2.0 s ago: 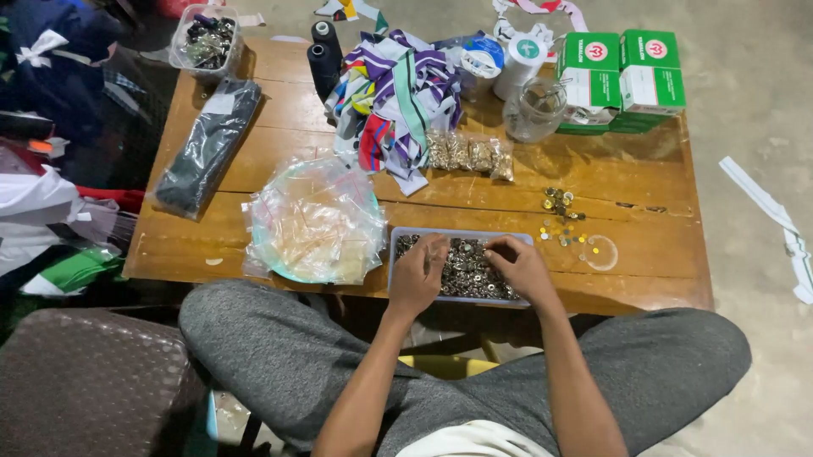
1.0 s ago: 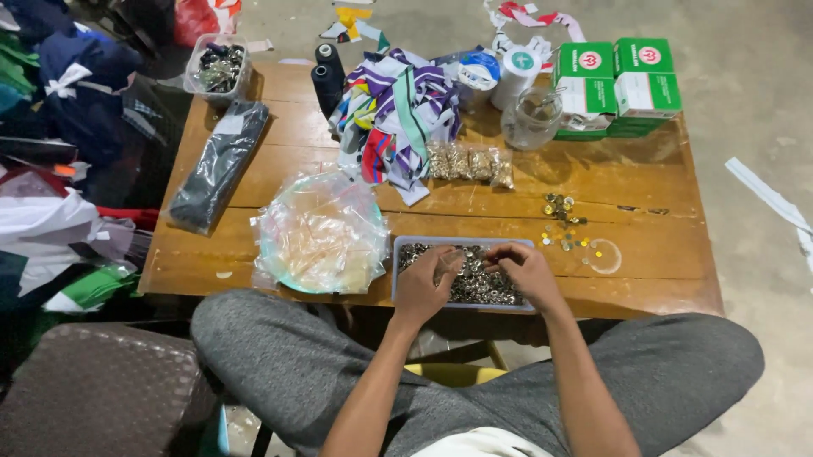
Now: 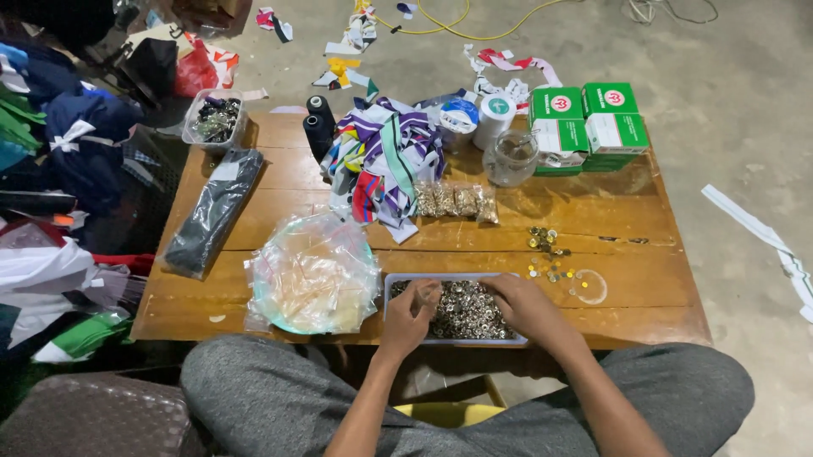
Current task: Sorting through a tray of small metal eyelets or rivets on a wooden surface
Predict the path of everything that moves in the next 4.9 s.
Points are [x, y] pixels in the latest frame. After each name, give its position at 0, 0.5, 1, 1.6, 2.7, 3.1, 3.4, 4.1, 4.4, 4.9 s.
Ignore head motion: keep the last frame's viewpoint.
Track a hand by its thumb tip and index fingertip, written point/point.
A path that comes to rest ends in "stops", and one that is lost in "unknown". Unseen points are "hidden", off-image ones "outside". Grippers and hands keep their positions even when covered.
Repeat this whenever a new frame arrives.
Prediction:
small clear plastic bag: [427, 294] [422, 289] [413, 283] [428, 295] [428, 293] [427, 292] [428, 291] [447, 303] [446, 302] [434, 295]
left hand: [436, 291]/[438, 284] [435, 310]/[424, 287] [433, 300]/[420, 278] [451, 300]/[439, 281] [435, 290]/[439, 283] [433, 289]/[435, 280] [434, 291]/[437, 281] [454, 311]/[457, 292] [451, 314]/[456, 293] [437, 293]/[440, 287]
right hand: [495, 297]/[479, 283] [469, 311]/[460, 303] [490, 298]/[474, 279] [477, 290]/[470, 281] [475, 291]/[464, 284] [472, 296]/[464, 287] [469, 291]/[458, 281] [450, 293]/[454, 287] [451, 296]/[449, 293] [457, 316]/[446, 293]

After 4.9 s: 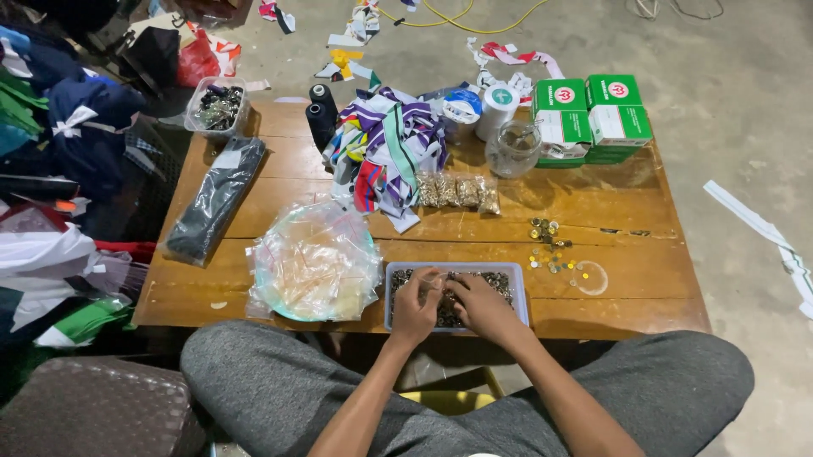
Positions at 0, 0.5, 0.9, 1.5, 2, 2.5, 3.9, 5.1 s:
right hand: [456, 306]/[446, 283] [469, 300]/[455, 289] [462, 298]/[451, 275] [461, 299]/[457, 283] [460, 293]/[458, 282] [462, 299]/[456, 284] [473, 293]/[464, 284] [461, 288]/[461, 279]

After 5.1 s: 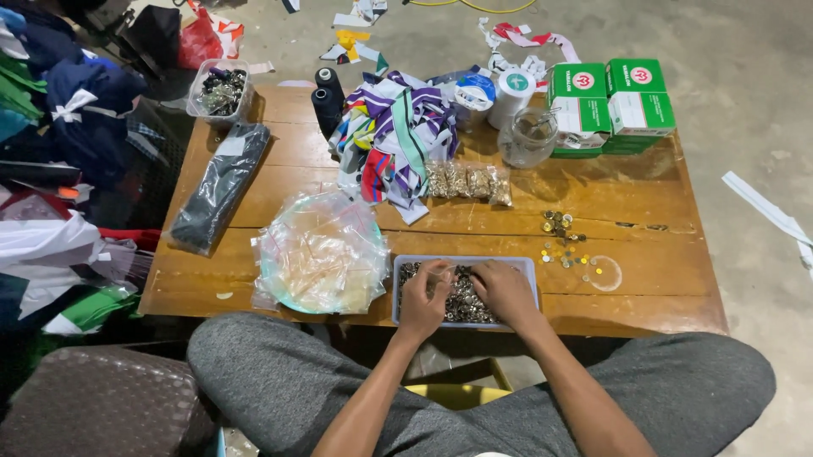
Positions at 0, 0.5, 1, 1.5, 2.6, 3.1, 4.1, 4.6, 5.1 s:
small clear plastic bag: [440, 277] [438, 277] [439, 277] [438, 276] [436, 271] [438, 273] [444, 280] [452, 288] [431, 272]
left hand: [448, 274]/[450, 268] [447, 273]/[449, 268] [447, 272]/[451, 267] [446, 271]/[450, 266] [451, 281]/[441, 249] [447, 279]/[443, 244] [457, 278]/[455, 272] [468, 293]/[464, 282] [441, 267]/[444, 259]
right hand: [472, 282]/[471, 273] [490, 274]/[487, 266] [474, 292]/[468, 282] [486, 289]/[478, 274] [486, 286]/[481, 268] [492, 272]/[482, 267] [483, 281]/[479, 271] [483, 283]/[481, 270] [477, 287]/[471, 281]

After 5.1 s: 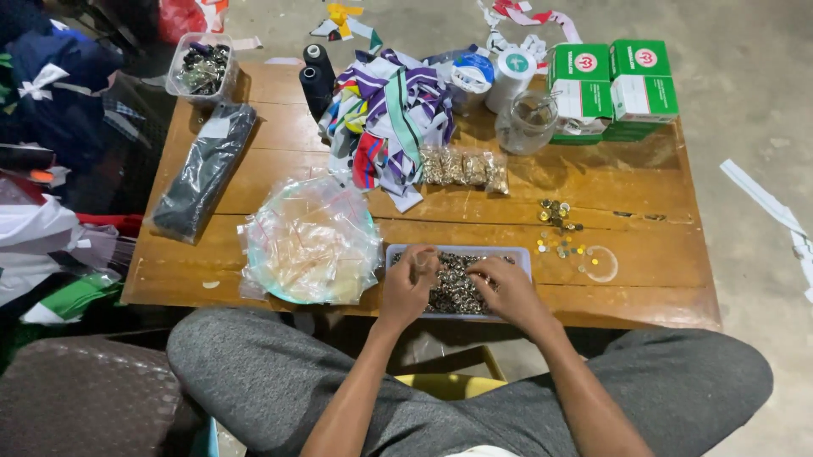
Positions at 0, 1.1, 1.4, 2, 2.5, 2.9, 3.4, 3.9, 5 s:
small clear plastic bag: [424, 264] [417, 260] [418, 261] [431, 268] [440, 275] [451, 281] [433, 271] stops
left hand: [435, 259]/[439, 250] [427, 259]/[424, 248] [429, 258]/[428, 248] [440, 267]/[441, 259] [454, 278]/[450, 266] [456, 289]/[456, 272] [450, 271]/[444, 263] stops
right hand: [472, 278]/[466, 272] [452, 295]/[445, 279] [464, 285]/[458, 275] [478, 273]/[476, 255] [475, 270]/[478, 259] [465, 278]/[465, 266] [477, 280]/[470, 271] [476, 284]/[476, 273] [489, 280]/[481, 272]

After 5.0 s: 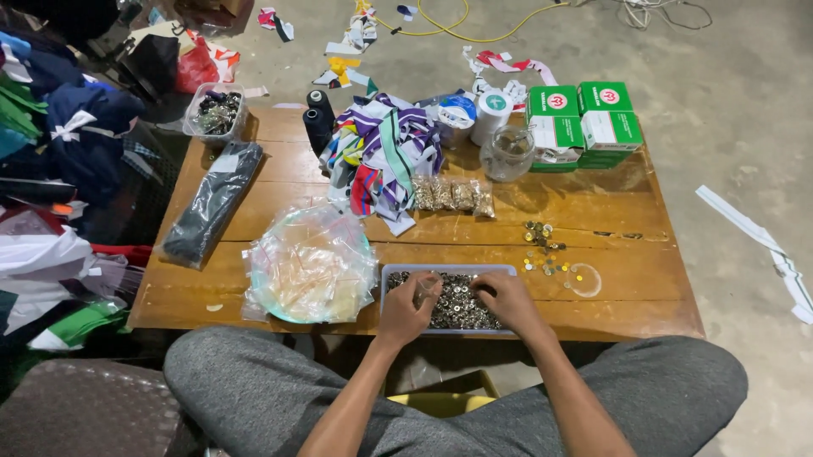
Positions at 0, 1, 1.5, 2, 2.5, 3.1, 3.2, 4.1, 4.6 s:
small clear plastic bag: [427, 287] [409, 280] [413, 282] [415, 284] [418, 285] [417, 284] [418, 283] [415, 283] [412, 281]
left hand: [439, 286]/[438, 281] [418, 276]/[420, 264] [417, 279]/[423, 267] [422, 279]/[424, 270] [426, 282]/[427, 273] [428, 279]/[428, 272] [426, 277]/[428, 270] [426, 278]/[426, 273] [416, 276]/[420, 269]
right hand: [479, 296]/[471, 288] [456, 310]/[449, 303] [468, 294]/[460, 285] [465, 289]/[457, 278] [457, 296]/[463, 292] [456, 293]/[455, 280] [456, 291]/[458, 282] [465, 286]/[466, 277] [440, 299]/[436, 294]

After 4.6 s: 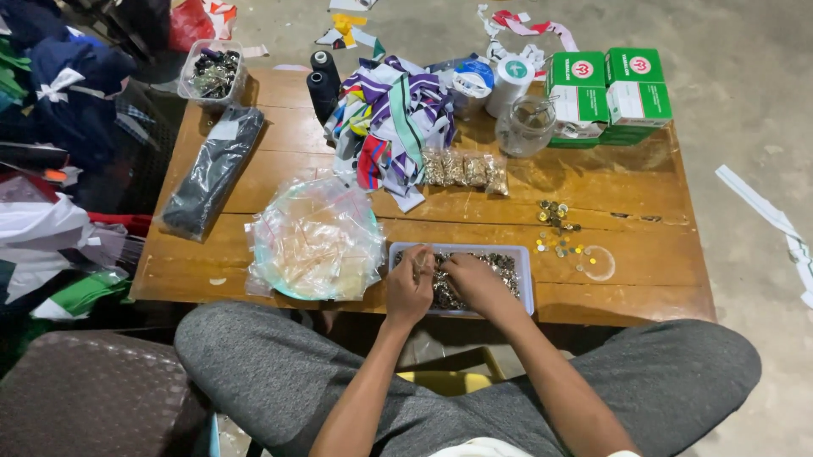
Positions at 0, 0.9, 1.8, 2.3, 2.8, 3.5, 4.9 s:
small clear plastic bag: [422, 263] [423, 263] [449, 277] [445, 277] [444, 276] [417, 261] [432, 265]
left hand: [427, 258]/[430, 250] [430, 260]/[431, 254] [452, 287]/[455, 272] [451, 288]/[456, 268] [452, 289]/[457, 272] [424, 253]/[426, 252] [443, 265]/[443, 258]
right hand: [448, 281]/[445, 275] [475, 274]/[474, 263] [468, 279]/[468, 266] [460, 280]/[451, 271] [460, 281]/[444, 260] [444, 280]/[438, 272] [471, 271]/[471, 255]

